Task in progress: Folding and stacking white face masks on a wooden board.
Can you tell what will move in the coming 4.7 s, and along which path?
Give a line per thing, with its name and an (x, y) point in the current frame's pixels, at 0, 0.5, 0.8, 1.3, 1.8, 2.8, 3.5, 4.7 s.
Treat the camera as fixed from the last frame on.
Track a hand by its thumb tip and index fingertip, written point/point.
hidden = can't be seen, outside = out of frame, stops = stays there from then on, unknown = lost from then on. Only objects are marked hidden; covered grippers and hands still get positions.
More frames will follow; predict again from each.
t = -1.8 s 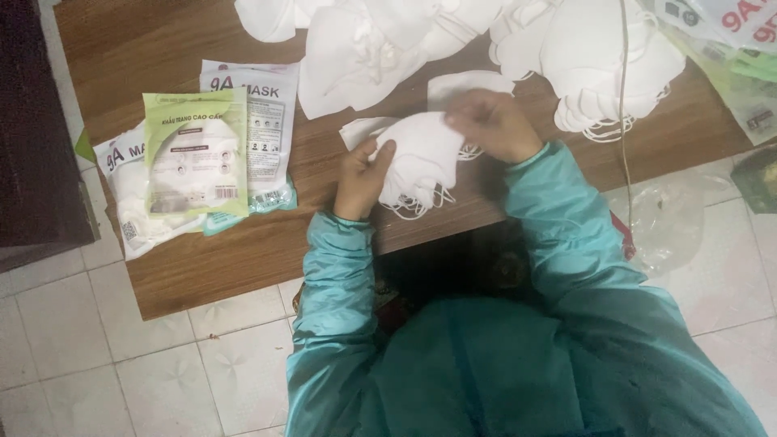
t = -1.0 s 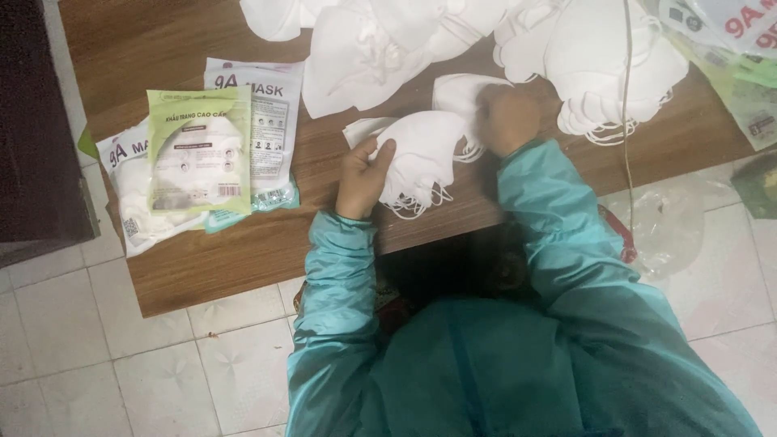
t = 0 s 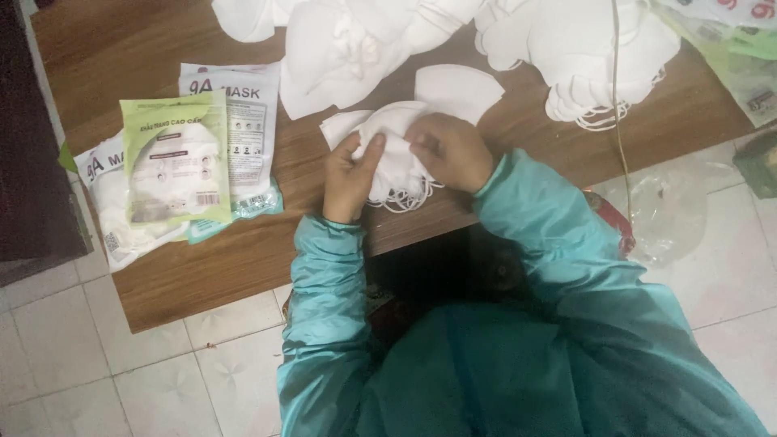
stack of white face masks: (396, 170) (318, 132) (289, 143) (292, 131) (377, 126) (416, 142) (406, 157) (414, 134)
white face mask: (459, 92) (459, 92) (459, 92) (315, 49) (347, 94) hidden hidden hidden
white face mask: hidden hidden hidden hidden (429, 76) (439, 103) (429, 117) (308, 115)
left hand: (378, 135)/(379, 134) (262, 148)/(260, 136) (238, 159)/(237, 145) (240, 146)/(234, 144) (304, 117)/(308, 103) (354, 148)/(353, 118) (360, 133)/(359, 125) (275, 126)/(253, 118)
right hand: (413, 149)/(411, 141) (347, 24)/outside (311, 48)/(309, 43) (325, 29)/outside (360, 98)/(353, 105) (447, 109)/(453, 63) (441, 121)/(432, 94) (399, 169)/(383, 147)

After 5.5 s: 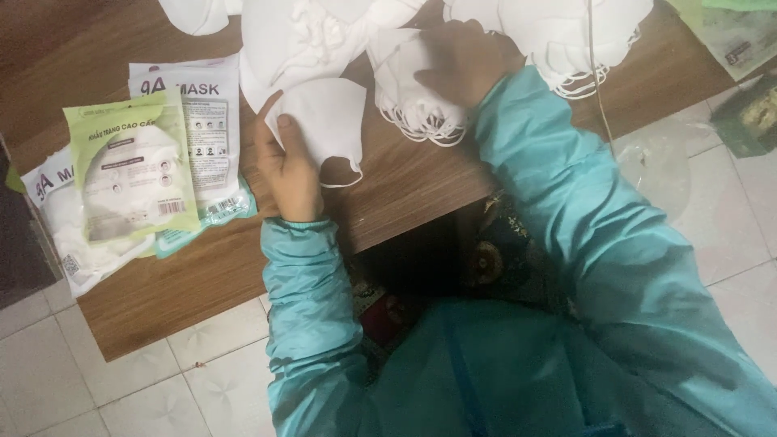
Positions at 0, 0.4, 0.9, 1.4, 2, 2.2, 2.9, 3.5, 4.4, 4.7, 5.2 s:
white face mask: (323, 117) (331, 119) (344, 124) (357, 143) (353, 135) (343, 132) (346, 131) (363, 148) (340, 122) stops
white face mask: hidden (422, 75) (414, 128) (391, 150) hidden hidden hidden hidden hidden hidden hidden
white face mask: hidden hidden hidden hidden hidden (417, 78) (417, 129) (389, 145) hidden hidden hidden
white face mask: hidden hidden hidden hidden hidden hidden hidden hidden hidden (415, 79) (406, 121)
left hand: (288, 122)/(280, 96) (287, 120)/(299, 106) (315, 118)/(325, 120) (351, 127)/(358, 107) (317, 124)/(331, 130) (303, 123)/(319, 133) (318, 120)/(321, 113) (347, 127)/(344, 109) (308, 122)/(308, 116) (312, 123)/(310, 117) (314, 122)/(314, 122)
right hand: (425, 75)/(428, 30) (424, 78)/(429, 40) (414, 102)/(408, 83) (380, 123)/(375, 109) (410, 66)/(415, 46) (425, 80)/(419, 30) (417, 110)/(410, 85) (379, 120)/(377, 108) (420, 89)/(410, 38) (424, 87)/(413, 44) (398, 103)/(400, 88)

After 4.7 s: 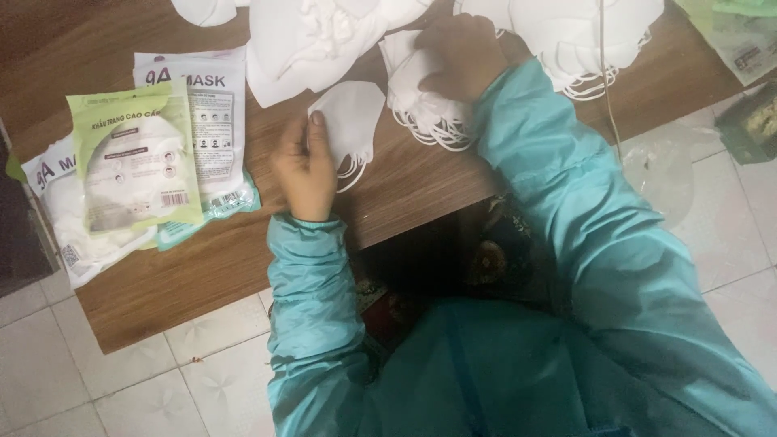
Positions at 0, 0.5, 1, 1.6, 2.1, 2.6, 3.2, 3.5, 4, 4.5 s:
white face mask: (350, 119) (348, 118) (364, 145) (367, 138) (357, 123) (356, 121) (375, 156) (378, 159) (386, 164) (350, 120)
white face mask: (420, 78) (412, 120) (391, 144) (377, 135) hidden hidden hidden hidden hidden hidden
white face mask: hidden hidden hidden hidden hidden (440, 84) (399, 158) (397, 158) (394, 160) hidden
left hand: (317, 119)/(315, 113) (319, 119)/(319, 119) (346, 125)/(347, 114) (344, 125)/(331, 112) (321, 120)/(316, 112) (327, 120)/(323, 114) (354, 132)/(355, 114) (353, 131)/(357, 113) (370, 135)/(369, 111) (322, 121)/(318, 118)
right hand: (428, 86)/(419, 43) (405, 102)/(407, 86) (380, 115)/(379, 100) (379, 100)/(378, 90) (427, 97)/(421, 41) (423, 78)/(442, 50) (374, 113)/(379, 109) (368, 118)/(372, 115) (371, 110)/(358, 70) (424, 76)/(423, 27)

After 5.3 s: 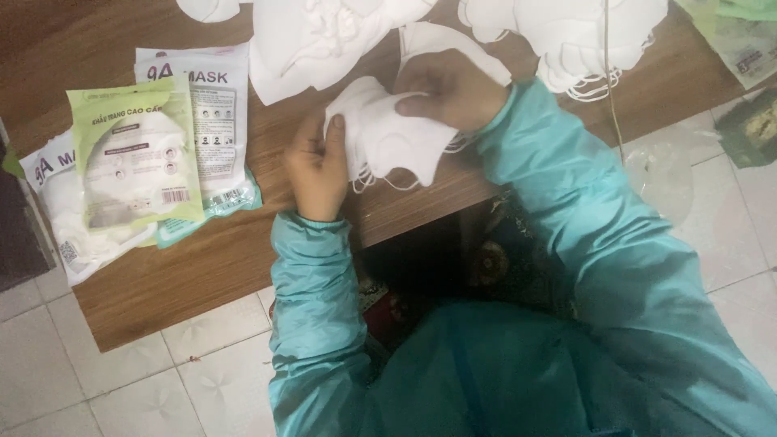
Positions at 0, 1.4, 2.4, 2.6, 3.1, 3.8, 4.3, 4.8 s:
white face mask: hidden hidden (428, 66) (426, 87) (392, 139) hidden hidden hidden
right hand: (408, 111)/(401, 94) (441, 72)/(440, 38) (441, 57)/(428, 16) (434, 65)/(429, 41) (393, 114)/(387, 99) (383, 99)/(388, 92) (443, 84)/(445, 44) (440, 81)/(441, 46)

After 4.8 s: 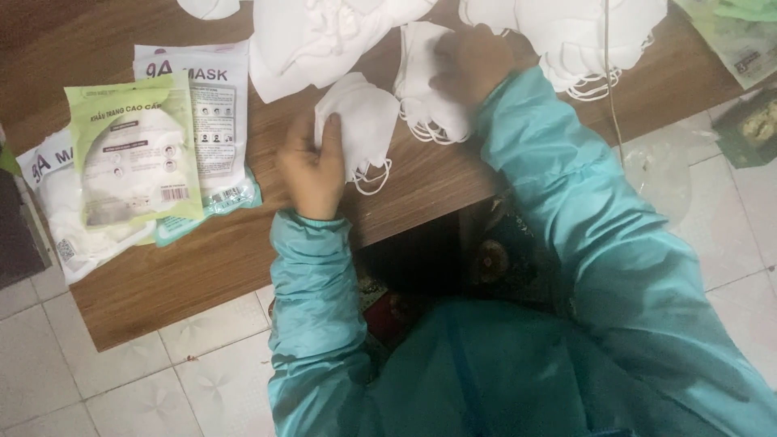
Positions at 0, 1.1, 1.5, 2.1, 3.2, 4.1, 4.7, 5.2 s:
white face mask: (361, 121) (375, 141) (378, 144) (368, 130) (365, 134) (373, 130) stops
white face mask: (431, 73) (397, 144) (395, 144) hidden hidden hidden hidden hidden
white face mask: hidden hidden hidden (434, 70) (401, 148) hidden hidden hidden
white face mask: hidden hidden hidden hidden hidden hidden (436, 72) (444, 55)
left hand: (333, 121)/(321, 113) (348, 127)/(350, 107) (360, 129)/(353, 107) (340, 123)/(330, 105) (344, 126)/(339, 103) (349, 126)/(340, 104) (349, 127)/(338, 104) (345, 125)/(330, 106)
right hand: (440, 81)/(440, 46) (390, 123)/(385, 106) (384, 124)/(382, 106) (447, 82)/(452, 50) (401, 137)/(391, 117) (424, 68)/(433, 50) (456, 71)/(454, 44) (455, 22)/outside

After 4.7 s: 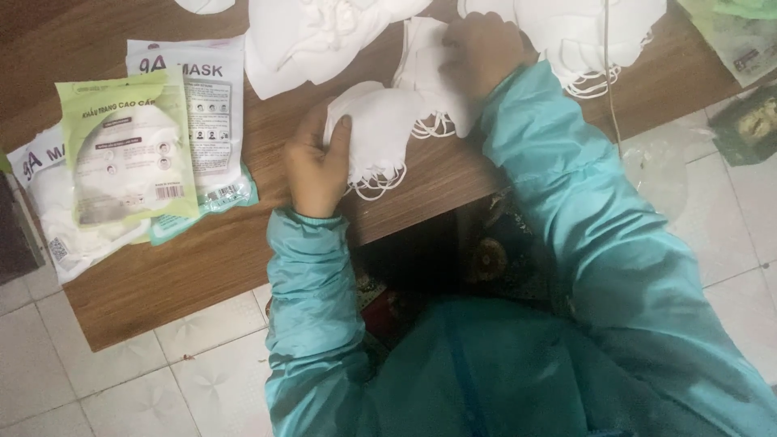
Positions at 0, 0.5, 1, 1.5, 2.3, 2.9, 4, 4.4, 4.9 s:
white face mask: (432, 68) (441, 51) (394, 137) (385, 131) hidden hidden hidden hidden hidden
white face mask: hidden hidden hidden hidden (432, 58) (425, 104) (401, 129) (390, 139) (381, 120)
left hand: (344, 123)/(334, 100) (341, 121)/(325, 102) (346, 123)/(332, 96) (357, 127)/(330, 87) (347, 127)/(348, 110) (340, 116)/(336, 107) (341, 115)/(343, 109) (350, 118)/(349, 111) (344, 113)/(340, 106)
right hand: (452, 67)/(450, 40) (452, 17)/outside (391, 108)/(386, 95) (379, 102)/(379, 90) (445, 41)/(433, 6) (424, 98)/(412, 78) (406, 115)/(390, 96) (387, 116)/(379, 98) (441, 66)/(448, 21)

